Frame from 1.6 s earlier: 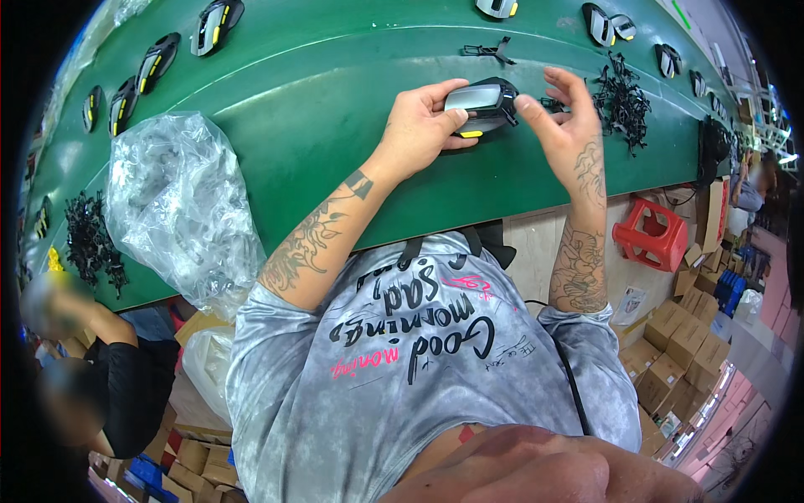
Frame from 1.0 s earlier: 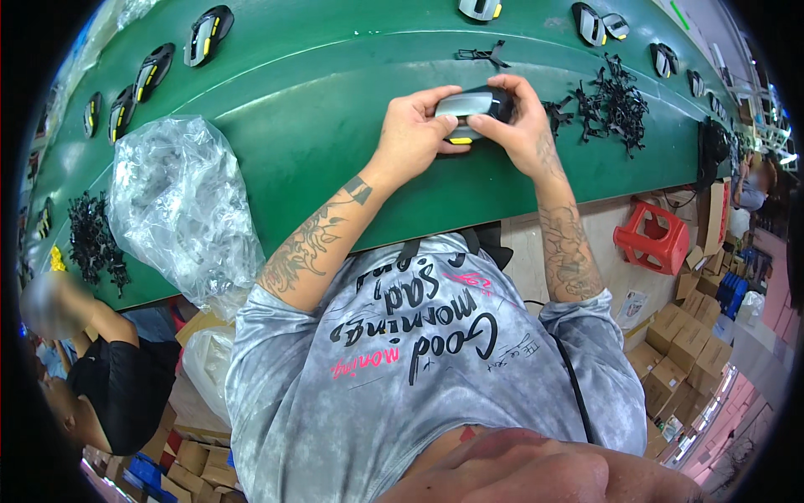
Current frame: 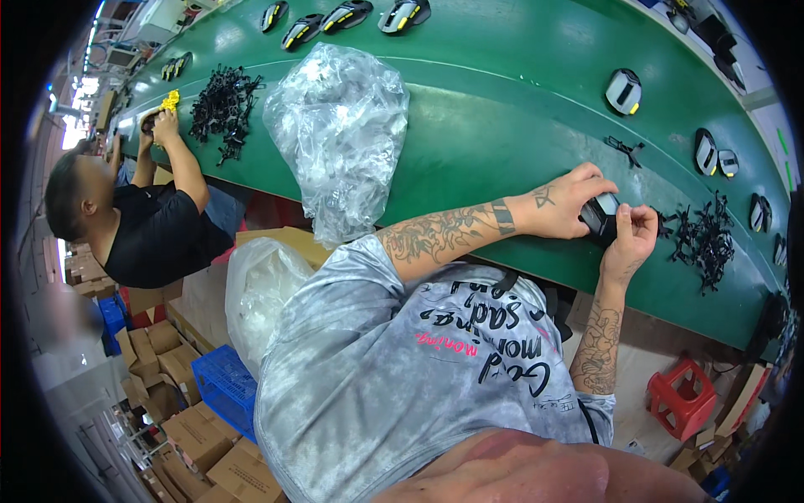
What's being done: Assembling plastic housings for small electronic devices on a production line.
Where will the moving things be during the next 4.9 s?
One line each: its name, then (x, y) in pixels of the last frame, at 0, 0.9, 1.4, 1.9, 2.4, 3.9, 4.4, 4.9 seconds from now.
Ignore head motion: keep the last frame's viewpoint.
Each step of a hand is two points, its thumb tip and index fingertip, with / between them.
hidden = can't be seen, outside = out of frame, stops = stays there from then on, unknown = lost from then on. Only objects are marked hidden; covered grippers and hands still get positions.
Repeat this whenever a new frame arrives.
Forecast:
black and silver mouse housing: (602, 216) (538, 90) (479, 18) stops
black and silver mouse housing: (623, 92) (589, 118) (573, 130) (587, 148) (586, 148) (554, 155) (506, 41) (471, 22)
black plastic Y-shaped trim: (626, 150) (626, 150) (626, 150) (645, 152) (603, 147) hidden hidden hidden
left hand: (585, 227)/(613, 189) (625, 95)/(598, 63) (567, 138)/(569, 106) (572, 150)/(578, 119) (569, 152)/(580, 124) (569, 184)/(582, 138) (561, 77)/(545, 34) (649, 126)/(632, 101)
right hand: (620, 206)/(631, 207) outside (645, 167)/(645, 142) (636, 156)/(637, 155) (605, 148)/(608, 153) (598, 147)/(611, 142) (655, 231)/(673, 221) (644, 227)/(657, 222)

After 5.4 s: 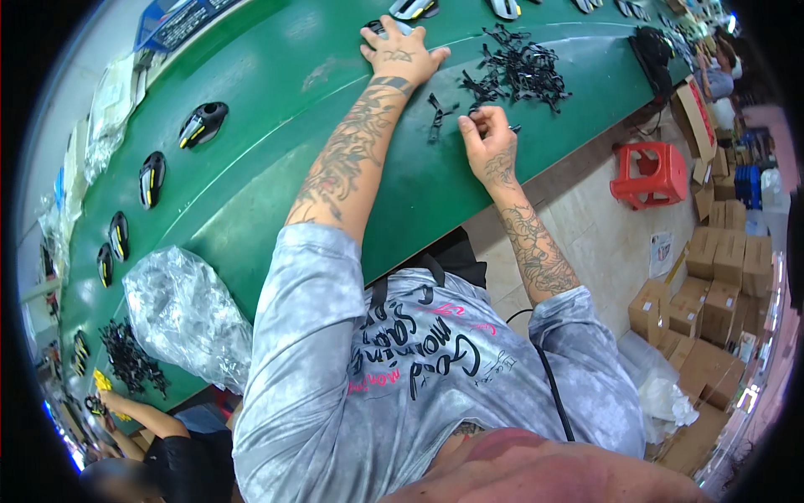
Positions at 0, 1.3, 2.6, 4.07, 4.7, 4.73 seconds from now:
black and silver mouse housing: (384, 29) (303, 161) (328, 158) (352, 157) (345, 158) (341, 159)
black plastic Y-shaped trim: (479, 119) (404, 95) (372, 131) hidden hidden hidden
left hand: (436, 48)/(414, 21) (357, 174)/(320, 121) (360, 160)/(351, 122) (351, 148)/(350, 120) (359, 151)/(358, 130) (355, 152)/(353, 130)
right hand: (462, 118)/(476, 113) (414, 99)/(413, 83) (372, 135)/(392, 136) (376, 126)/(375, 95) (371, 136)/(379, 106) (364, 138)/(376, 105)

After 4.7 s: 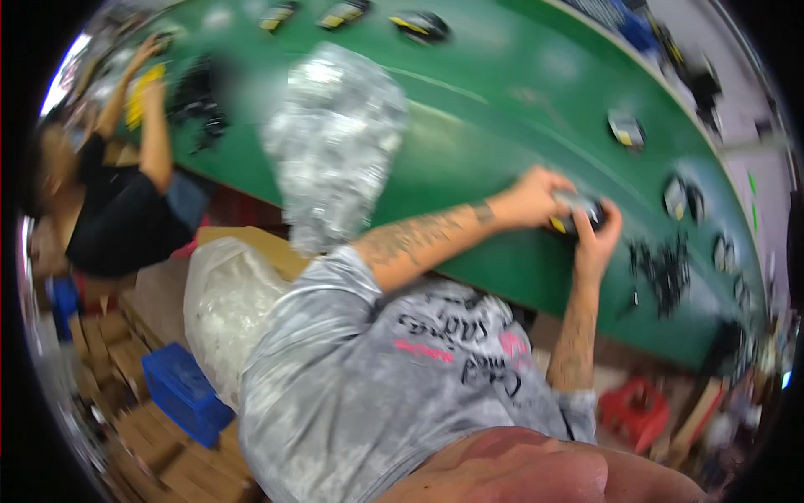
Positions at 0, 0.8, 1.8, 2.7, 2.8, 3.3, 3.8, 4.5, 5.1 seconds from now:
black and silver mouse housing: (577, 214) (585, 210) (591, 202) (553, 121) (551, 72) (490, 21) stops
black and silver mouse housing: (626, 128) (626, 128) (626, 128) (626, 128) (626, 128) (624, 145) (594, 206) (586, 190) (587, 193)
black plastic Y-shaped trim: (632, 302) (632, 302) (632, 302) (632, 302) (632, 302) (627, 306) (593, 198) (596, 199) hidden
left hand: (567, 212)/(576, 197) (562, 204)/(571, 199) (566, 213)/(574, 184) (526, 132)/(516, 97) (540, 97)/(525, 59) (582, 132)/(574, 92) (567, 203)/(580, 180) (567, 200)/(578, 177) (572, 195)/(577, 181)
right hand: (581, 213)/(602, 204) (576, 213)/(594, 204) (601, 190)/(604, 187) (626, 269)/(642, 258) (647, 298)/(657, 292) (626, 302)/(632, 299) (596, 199)/(592, 201) (597, 196)/(597, 205) (584, 194)/(610, 188)

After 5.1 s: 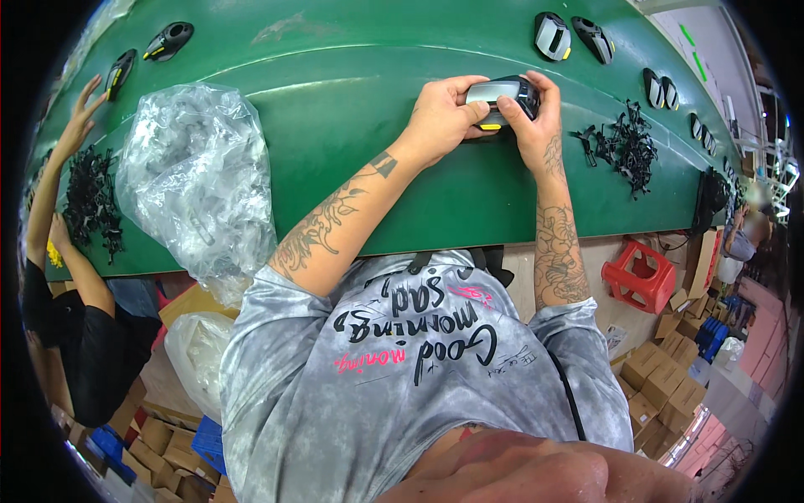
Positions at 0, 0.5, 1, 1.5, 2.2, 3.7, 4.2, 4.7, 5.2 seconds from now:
black and silver mouse housing: (501, 103) (501, 109) (503, 118) (501, 133) hidden hidden hidden outside outside
black and silver mouse housing: (551, 35) (551, 35) (551, 35) (551, 35) (530, 44) (500, 102) (503, 98) (499, 97) (494, 91)
black plastic Y-shaped trim: (585, 141) (585, 141) (585, 141) (585, 141) (585, 141) (525, 99) (522, 104) (528, 93) hidden
left hand: (485, 104)/(486, 83) (480, 105)/(487, 87) (485, 135)/(491, 89) (485, 144)/(489, 100) (528, 60)/(505, 27) (478, 110)/(486, 78) (481, 106)/(488, 74) (490, 103)/(496, 75) (481, 93)/(485, 71)
right hand: (500, 96)/(528, 78) (495, 103)/(524, 83) (522, 111)/(528, 84) (530, 109)/(539, 100) (573, 156)/(586, 148) (522, 98)/(520, 108) (517, 95)/(519, 106) (524, 92)/(527, 105) (499, 79)/(516, 65)

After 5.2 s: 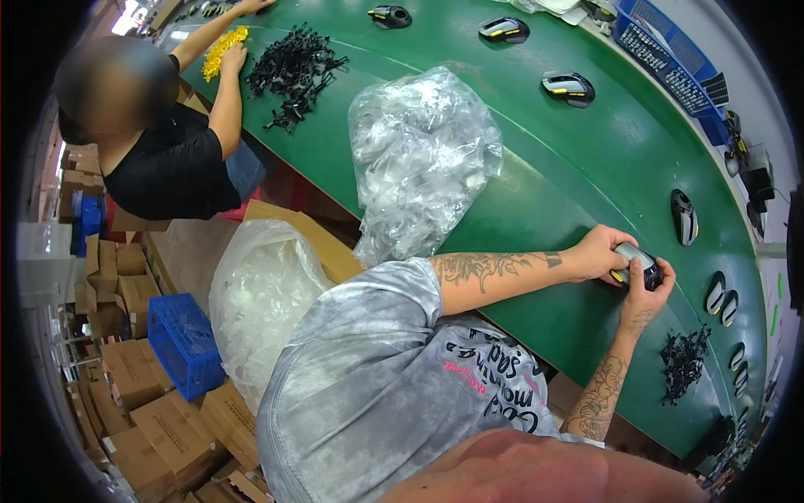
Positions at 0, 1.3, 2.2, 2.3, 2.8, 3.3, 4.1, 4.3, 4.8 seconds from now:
black and silver mouse housing: (636, 267) (541, 65) stops
black and silver mouse housing: (683, 216) (660, 193) (595, 257) (594, 266) (607, 278) (616, 281) (616, 291) (614, 287) (619, 296)
black plastic Y-shaped trim: hidden hidden (674, 345) (674, 344) (674, 338) (632, 300) (639, 300) (639, 299) hidden
left hand: (624, 262)/(634, 248) (665, 233)/(659, 183) (609, 297)/(630, 254) (599, 303)/(624, 263) (616, 288)/(634, 264) (616, 287)/(632, 268) (617, 284)/(631, 273) (618, 280)/(632, 271) (608, 310)/(637, 284)
right hand: (639, 260)/(654, 257) (621, 334)/(625, 335) (633, 331)/(635, 332) (657, 338)/(661, 337) (684, 340)/(686, 337) (633, 304)/(636, 300) (627, 290)/(645, 281) (631, 304)/(649, 284) (646, 294)/(648, 291)

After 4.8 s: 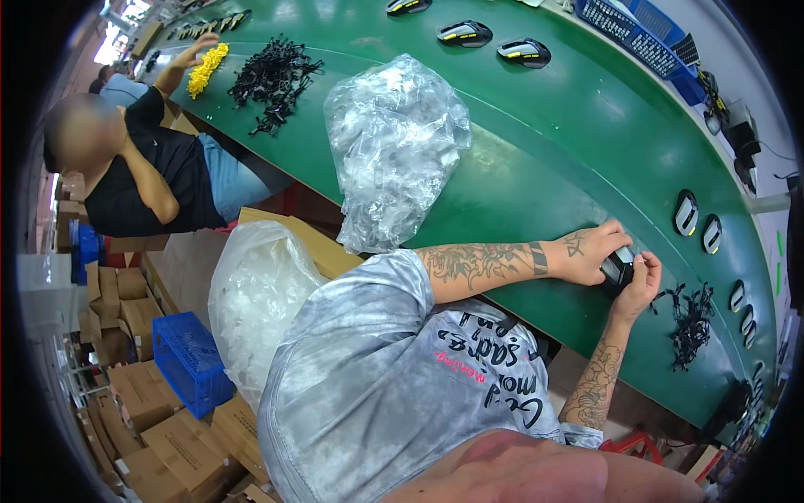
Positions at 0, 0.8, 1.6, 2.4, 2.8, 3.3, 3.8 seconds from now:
black and silver mouse housing: (616, 268) (563, 77) stops
black and silver mouse housing: (686, 211) (676, 204) (616, 229) (628, 224) (631, 222) (628, 192) (616, 187)
black plastic Y-shaped trim: hidden (615, 269) (618, 258) (645, 258) (651, 257) (681, 240) (638, 191)
left hand: (603, 275)/(628, 245) (688, 221)/(665, 173) (616, 233)/(625, 207) (618, 218)/(630, 204) (619, 217)/(630, 203) (621, 191)/(627, 170) (614, 178)/(623, 162)
right hand: (641, 257)/(642, 254) (609, 258)/(613, 260) (625, 266)/(629, 261) (636, 273)/(647, 254) (648, 260)/(656, 250) (686, 243)/(681, 246) (646, 187)/(639, 192)

